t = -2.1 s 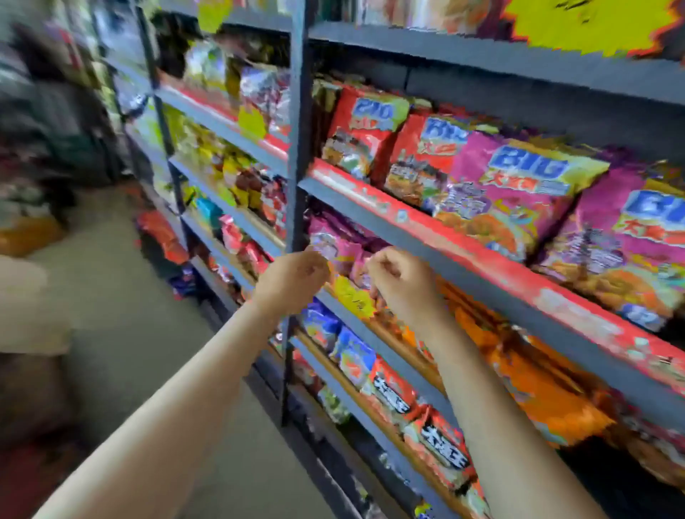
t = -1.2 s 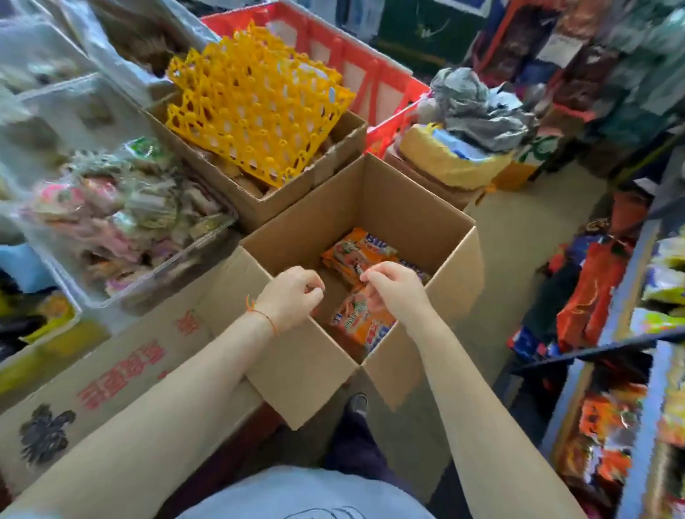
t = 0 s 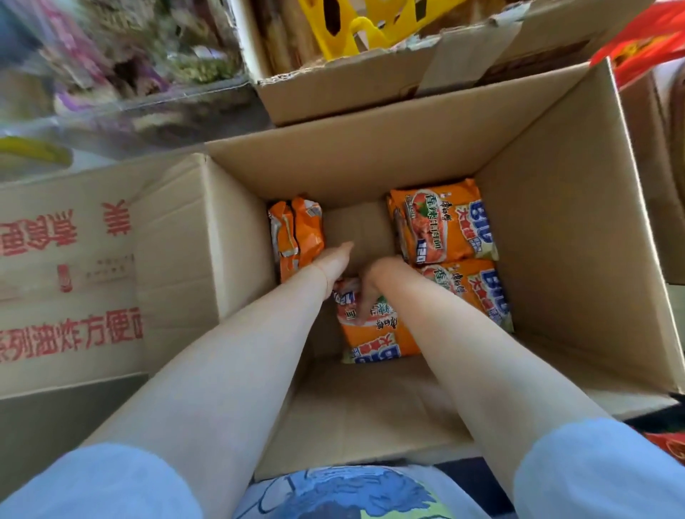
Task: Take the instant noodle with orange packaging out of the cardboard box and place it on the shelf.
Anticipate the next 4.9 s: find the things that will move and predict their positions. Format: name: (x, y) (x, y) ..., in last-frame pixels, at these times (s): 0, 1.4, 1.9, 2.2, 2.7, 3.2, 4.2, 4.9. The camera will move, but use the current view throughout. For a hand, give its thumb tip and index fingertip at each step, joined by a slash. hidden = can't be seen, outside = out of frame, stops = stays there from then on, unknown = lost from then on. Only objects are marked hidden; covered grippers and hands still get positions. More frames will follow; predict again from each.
first pair of orange noodle packets: (372, 321) outside hidden hidden hidden hidden hidden hidden

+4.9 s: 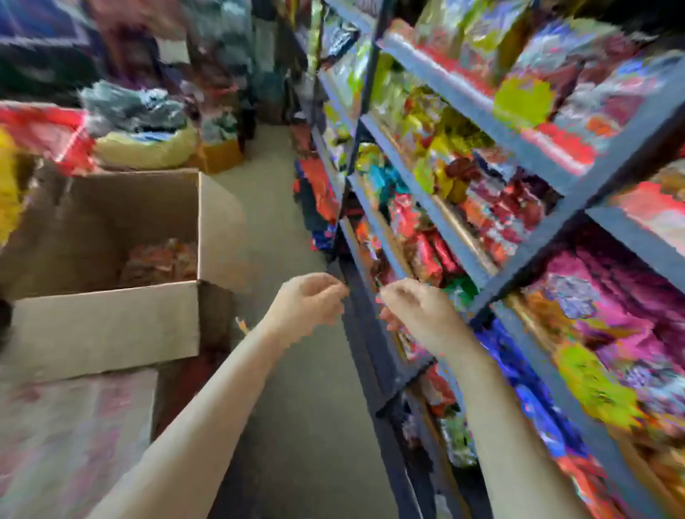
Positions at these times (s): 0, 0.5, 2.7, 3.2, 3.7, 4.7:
second pair of orange noodle packets: hidden (146, 222) (211, 232) (439, 309) outside hidden
left hand: (341, 291)/(346, 301) (92, 275)/(98, 284) (140, 211)/(161, 218) (407, 291)/(403, 288) outside unknown
right hand: (385, 296)/(383, 307) (149, 243)/(147, 251) unknown

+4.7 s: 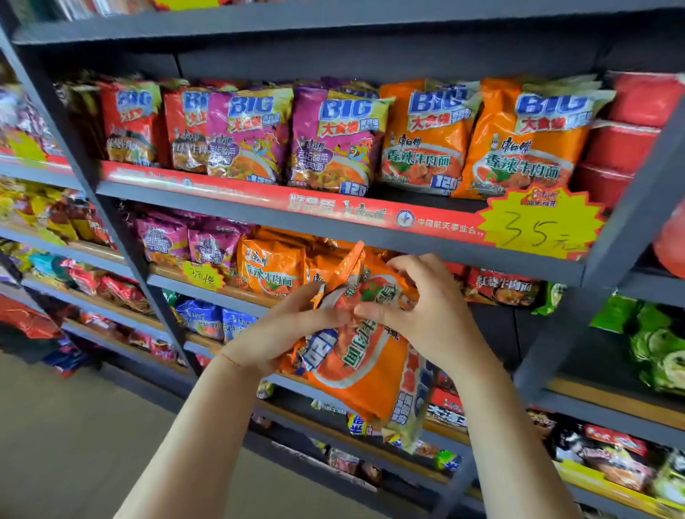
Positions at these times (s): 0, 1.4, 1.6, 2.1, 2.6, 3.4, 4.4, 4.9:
second pair of orange noodle packets: (364, 348) (439, 118) (450, 117) (423, 139) (400, 136) (415, 144) hidden hidden
left hand: (349, 320)/(350, 289) (394, 128)/(391, 136) (367, 144)/(367, 126) (366, 142)/(350, 125) (385, 161)/(344, 118) (286, 162)/(290, 153) outside outside
right hand: (356, 303)/(381, 271) (439, 90)/(466, 103) (455, 106)/(495, 96) (427, 148)/(449, 137) (403, 138)/(450, 62) (327, 151)/(328, 161) outside outside

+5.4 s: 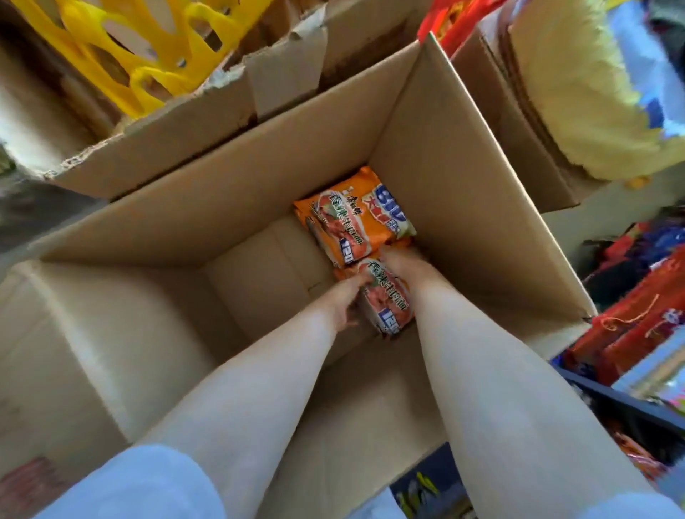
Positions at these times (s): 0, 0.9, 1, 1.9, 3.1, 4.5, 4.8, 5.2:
third pair of orange noodle packets: (383, 292) (348, 306) (340, 306) hidden hidden hidden hidden hidden
left hand: (378, 277)/(372, 288) (354, 277)/(348, 292) (347, 278)/(336, 291) unknown
right hand: (371, 239)/(389, 248) (359, 257)/(351, 282) (352, 250)/(347, 279) unknown

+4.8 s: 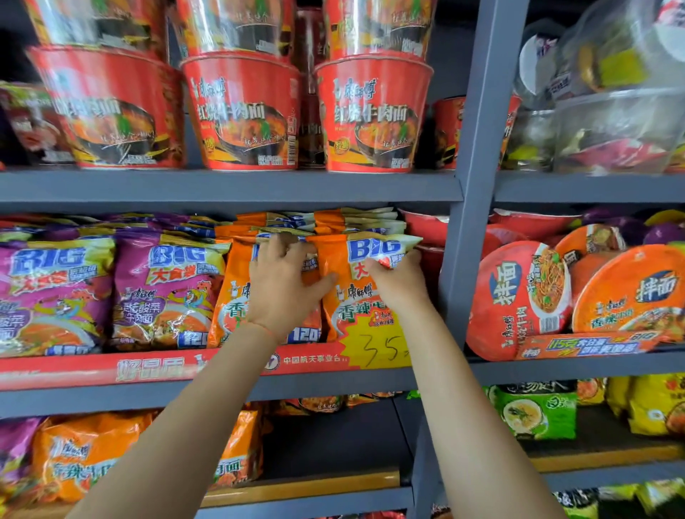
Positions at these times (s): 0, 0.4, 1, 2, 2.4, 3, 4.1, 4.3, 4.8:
left hand: (339, 274)/(312, 254) (292, 339)/(301, 246) (302, 336)/(303, 255) unknown
right hand: (367, 259)/(398, 254) (343, 312)/(368, 234) (333, 288)/(367, 233) unknown

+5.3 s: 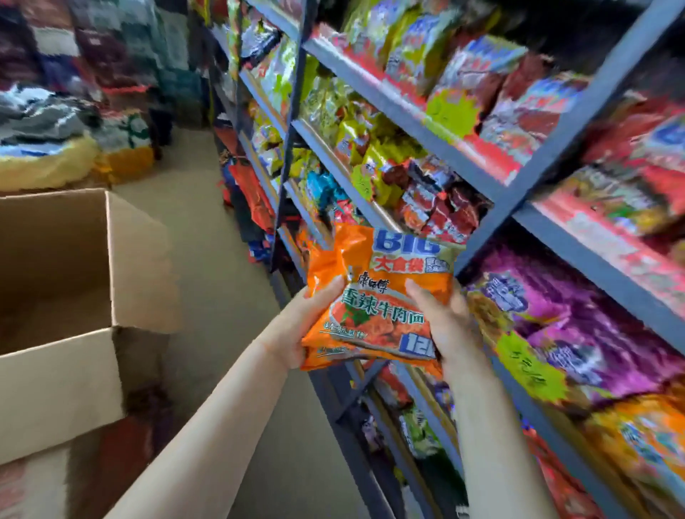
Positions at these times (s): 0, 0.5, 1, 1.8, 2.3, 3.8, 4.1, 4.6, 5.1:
orange BIG noodle packet: (383, 294) outside hidden hidden hidden hidden hidden hidden hidden
orange BIG noodle packet: (323, 300) outside hidden outside hidden outside hidden hidden hidden
left hand: (348, 281)/(360, 285) outside unknown
right hand: (405, 284)/(414, 268) outside unknown

